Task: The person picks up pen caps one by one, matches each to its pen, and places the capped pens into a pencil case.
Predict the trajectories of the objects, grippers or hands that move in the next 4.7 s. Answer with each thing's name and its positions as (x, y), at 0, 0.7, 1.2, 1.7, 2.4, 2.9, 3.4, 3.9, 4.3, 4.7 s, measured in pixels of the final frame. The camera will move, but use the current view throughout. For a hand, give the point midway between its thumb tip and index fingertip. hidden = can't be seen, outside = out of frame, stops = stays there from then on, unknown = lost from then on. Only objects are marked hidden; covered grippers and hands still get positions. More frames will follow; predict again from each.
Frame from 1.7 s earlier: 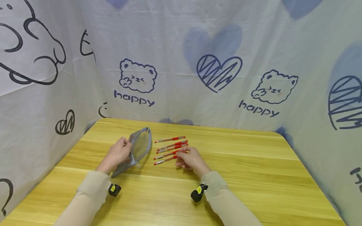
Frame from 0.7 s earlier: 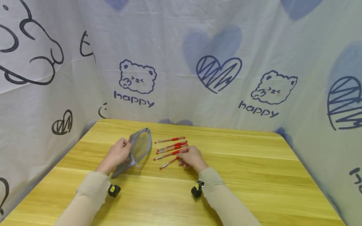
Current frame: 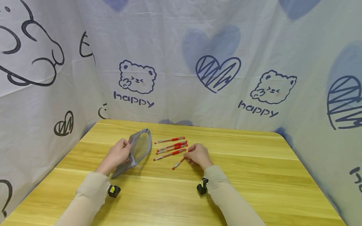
red gel pen: (183, 159) (192, 157) (194, 155) (195, 154) (196, 153) (189, 151) (176, 149) (160, 148) (151, 146) (146, 145)
right hand: (184, 152) (192, 148) (193, 148) (193, 147) (194, 144) (188, 142) (176, 141) (161, 140) (153, 138) (149, 136)

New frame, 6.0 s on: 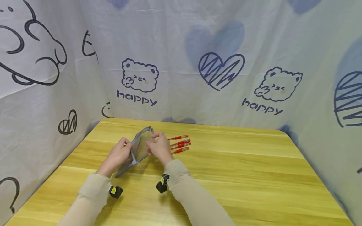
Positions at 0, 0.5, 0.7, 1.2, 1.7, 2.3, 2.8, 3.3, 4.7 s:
red gel pen: (174, 153) (174, 153) (174, 153) (174, 153) (174, 153) (174, 153) (174, 153) (173, 151) (184, 156)
right hand: (149, 138) (153, 139) (154, 139) (158, 139) (164, 140) (172, 142) (176, 143) (176, 147) (183, 149)

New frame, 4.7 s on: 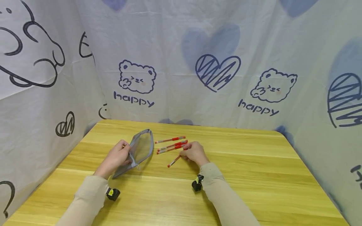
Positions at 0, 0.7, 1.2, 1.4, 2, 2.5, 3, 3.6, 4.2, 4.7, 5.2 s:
red gel pen: (179, 157) (178, 157) (182, 159) (183, 158) (183, 159) (184, 159) (184, 159) (176, 156) (169, 151) (162, 149) (154, 148)
right hand: (180, 150) (180, 149) (182, 150) (182, 149) (183, 150) (184, 150) (185, 147) (179, 143) (173, 140) (169, 137) (164, 136)

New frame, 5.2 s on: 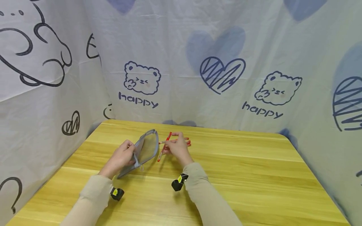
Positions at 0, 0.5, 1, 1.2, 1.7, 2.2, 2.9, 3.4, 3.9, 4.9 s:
red gel pen: (165, 147) (162, 146) (157, 146) (154, 148) (148, 152) (142, 155) stops
right hand: (168, 137) (166, 135) (161, 136) (158, 139) (152, 141) (151, 142) (157, 141) (161, 140) (166, 140) (174, 143)

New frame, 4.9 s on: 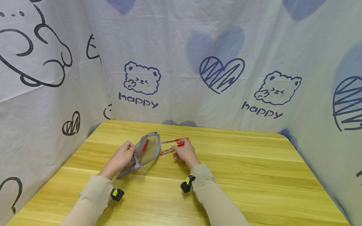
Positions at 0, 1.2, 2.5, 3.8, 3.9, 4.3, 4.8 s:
red gel pen: (174, 150) (174, 150) (176, 152) (188, 155) stops
right hand: (174, 143) (175, 145) (177, 147) (187, 150) stops

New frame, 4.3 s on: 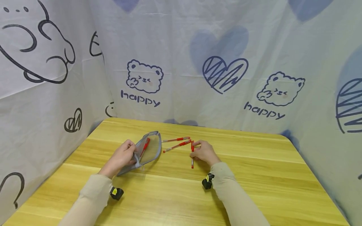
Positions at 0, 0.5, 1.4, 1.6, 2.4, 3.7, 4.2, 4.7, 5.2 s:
red gel pen: (192, 154) (192, 154) (197, 149) (197, 148) (177, 146) (154, 149) (152, 151) (150, 151) (144, 152)
right hand: (190, 148) (189, 149) (196, 142) (195, 141) (176, 139) (155, 140) (152, 142) (151, 142) (149, 140)

